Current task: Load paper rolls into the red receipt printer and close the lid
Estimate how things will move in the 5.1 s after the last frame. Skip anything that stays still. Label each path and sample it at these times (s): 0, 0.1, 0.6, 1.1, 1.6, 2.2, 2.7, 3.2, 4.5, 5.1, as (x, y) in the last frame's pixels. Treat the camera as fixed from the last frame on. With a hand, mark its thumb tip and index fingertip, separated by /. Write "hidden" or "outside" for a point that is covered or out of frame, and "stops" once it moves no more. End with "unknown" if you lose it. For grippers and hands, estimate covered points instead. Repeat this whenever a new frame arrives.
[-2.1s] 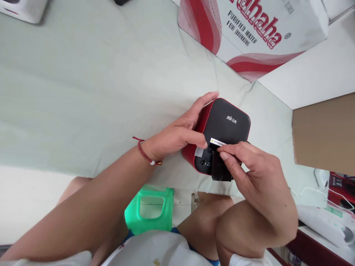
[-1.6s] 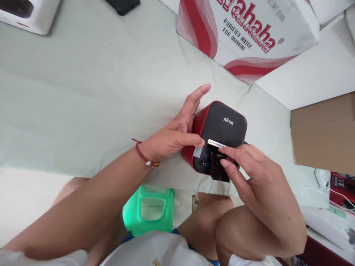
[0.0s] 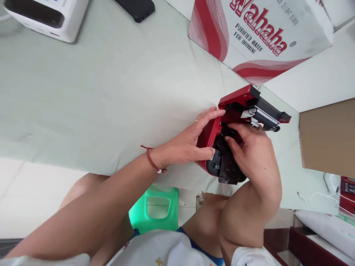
red receipt printer with black lid: (233, 133) (233, 133) (234, 135) (233, 134) (233, 134) (233, 134) (233, 134) (233, 134) (232, 140) (232, 140)
black paper roll with white core: (230, 142) (231, 142) (279, 150) (251, 147) (246, 148) hidden hidden hidden hidden hidden
black paper roll with white core: (258, 150) (258, 150) (258, 150) (258, 150) (273, 171) (246, 141) (236, 141) (241, 138) (240, 168) (246, 170)
left hand: (218, 157)/(230, 114) (218, 157)/(230, 115) (216, 134)/(222, 111) (210, 124)/(215, 112) (207, 125)/(214, 112) (206, 122)/(209, 112) (203, 122)/(204, 114) (235, 182)/(240, 172) (218, 162)/(232, 148) (220, 156)/(218, 100)
right hand: (229, 136)/(223, 126) (228, 136)/(223, 124) (275, 157)/(274, 144) (251, 148)/(246, 138) (255, 173)/(247, 166) (234, 146)/(229, 133) (233, 148)/(219, 139) (226, 166)/(223, 142) (249, 157)/(234, 153) (242, 186)/(220, 174)

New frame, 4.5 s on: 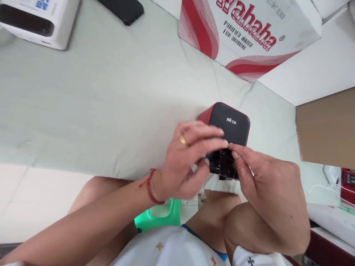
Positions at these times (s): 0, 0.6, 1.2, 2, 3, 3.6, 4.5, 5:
black paper roll with white core: hidden hidden hidden hidden (219, 135) (222, 135) (222, 166) (224, 168)
black paper roll with white core: (226, 163) (227, 162) (221, 137) (250, 148) hidden hidden (261, 151) (261, 151)
left hand: (211, 159)/(224, 145) (213, 153)/(209, 99) (208, 153)/(213, 112) (209, 151)/(214, 117) (207, 150)/(213, 117) (209, 152)/(214, 119) (212, 137)/(224, 142) (212, 141)/(216, 145)
right hand: (240, 152)/(228, 150) (234, 180)/(214, 170) (224, 135)/(216, 127) (254, 150)/(251, 147) (226, 139)/(217, 125) (229, 148)/(216, 137) (232, 187)/(214, 181) (232, 186)/(215, 183)

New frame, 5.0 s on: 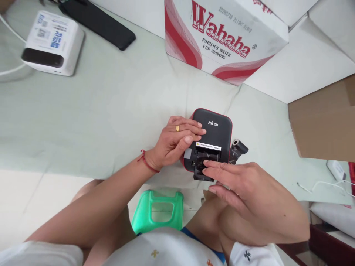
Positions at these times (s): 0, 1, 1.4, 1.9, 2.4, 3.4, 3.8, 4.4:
red receipt printer with black lid: (209, 140) (207, 139) (209, 133) stops
black paper roll with white core: (202, 164) (202, 164) (206, 138) (208, 137) (251, 135) (231, 142) stops
black paper roll with white core: (239, 148) (239, 148) hidden hidden hidden (244, 214) (212, 135) (207, 132)
left hand: (194, 141)/(200, 145) (190, 156)/(187, 104) (191, 156)/(197, 114) (194, 152)/(201, 118) (194, 147)/(199, 112) stops
right hand: (213, 181)/(201, 180) (216, 174)/(201, 168) (215, 138)/(208, 132) (212, 138)/(207, 132) (250, 139)/(249, 134) (255, 209)/(238, 200) (218, 138)/(212, 128) (213, 135)/(205, 123)

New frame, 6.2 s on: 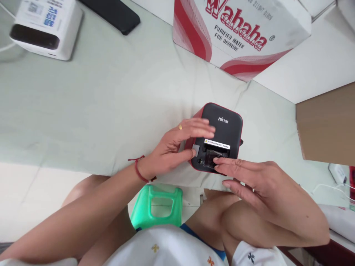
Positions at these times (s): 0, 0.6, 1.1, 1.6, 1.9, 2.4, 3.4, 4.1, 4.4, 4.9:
black paper roll with white core: (241, 142) (241, 142) (241, 142) (241, 142) (241, 142) (241, 142) (241, 142) (252, 189) (218, 140) (216, 131)
black paper roll with white core: (214, 157) (215, 132) (216, 131) (218, 130) (215, 129) (217, 126) (253, 149) (249, 149) stops
left hand: (202, 156)/(215, 138) (200, 155)/(204, 108) (197, 153)/(206, 117) (188, 128)/(196, 113) (191, 127)/(196, 113) (192, 127)/(197, 114) (191, 126)/(195, 115) (190, 132)/(191, 125) (190, 132)/(191, 125) (189, 131)/(192, 128)
right hand: (229, 175)/(212, 172) (222, 163)/(206, 160) (221, 134)/(215, 124) (221, 134)/(216, 126) (220, 134)/(216, 124) (223, 131)/(218, 118) (258, 150)/(253, 147) (261, 182)/(246, 179) (227, 142)/(217, 130) (223, 132)/(215, 120)

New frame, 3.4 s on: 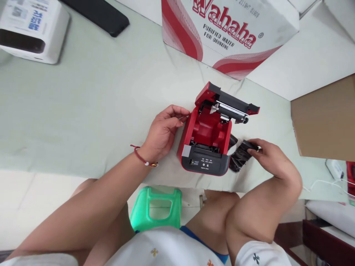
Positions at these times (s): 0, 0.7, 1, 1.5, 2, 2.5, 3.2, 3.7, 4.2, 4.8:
black paper roll with white core: (233, 140) (244, 188) (210, 139) (209, 130) (209, 158) (209, 158) (209, 158) (203, 158) (202, 140) (210, 135)
left hand: (183, 127)/(187, 115) (182, 132)/(183, 125) (183, 132)/(183, 125) (182, 132)/(184, 128) (183, 129)/(184, 126) (182, 122)/(189, 104) (196, 151)/(204, 112) (192, 156)/(198, 101) (191, 155)/(197, 106) (196, 153)/(207, 123)
right hand: (253, 148)/(248, 145) (254, 180)/(239, 178) (219, 141)/(210, 129) (216, 132)/(208, 120) unknown

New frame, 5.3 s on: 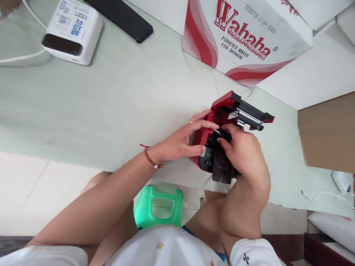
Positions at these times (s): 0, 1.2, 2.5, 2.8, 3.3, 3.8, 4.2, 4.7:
black paper roll with white core: (223, 137) (244, 139) (244, 146) stops
black paper roll with white core: (252, 152) (252, 152) (261, 194) (232, 164) (223, 132) (222, 138) (216, 135) (219, 135)
left hand: (209, 154)/(220, 129) (210, 150)/(218, 130) (208, 150)/(217, 130) (208, 150)/(217, 130) (209, 151)/(218, 129) (204, 150)/(217, 133) (208, 149)/(219, 113) (225, 144)/(235, 93)
right hand: (223, 138)/(220, 129) (241, 140)/(241, 130) (261, 196)/(251, 186) (238, 171)/(227, 159) (226, 137)/(223, 128) (222, 135)/(219, 128) (222, 172)/(206, 163) (223, 179)/(209, 175)

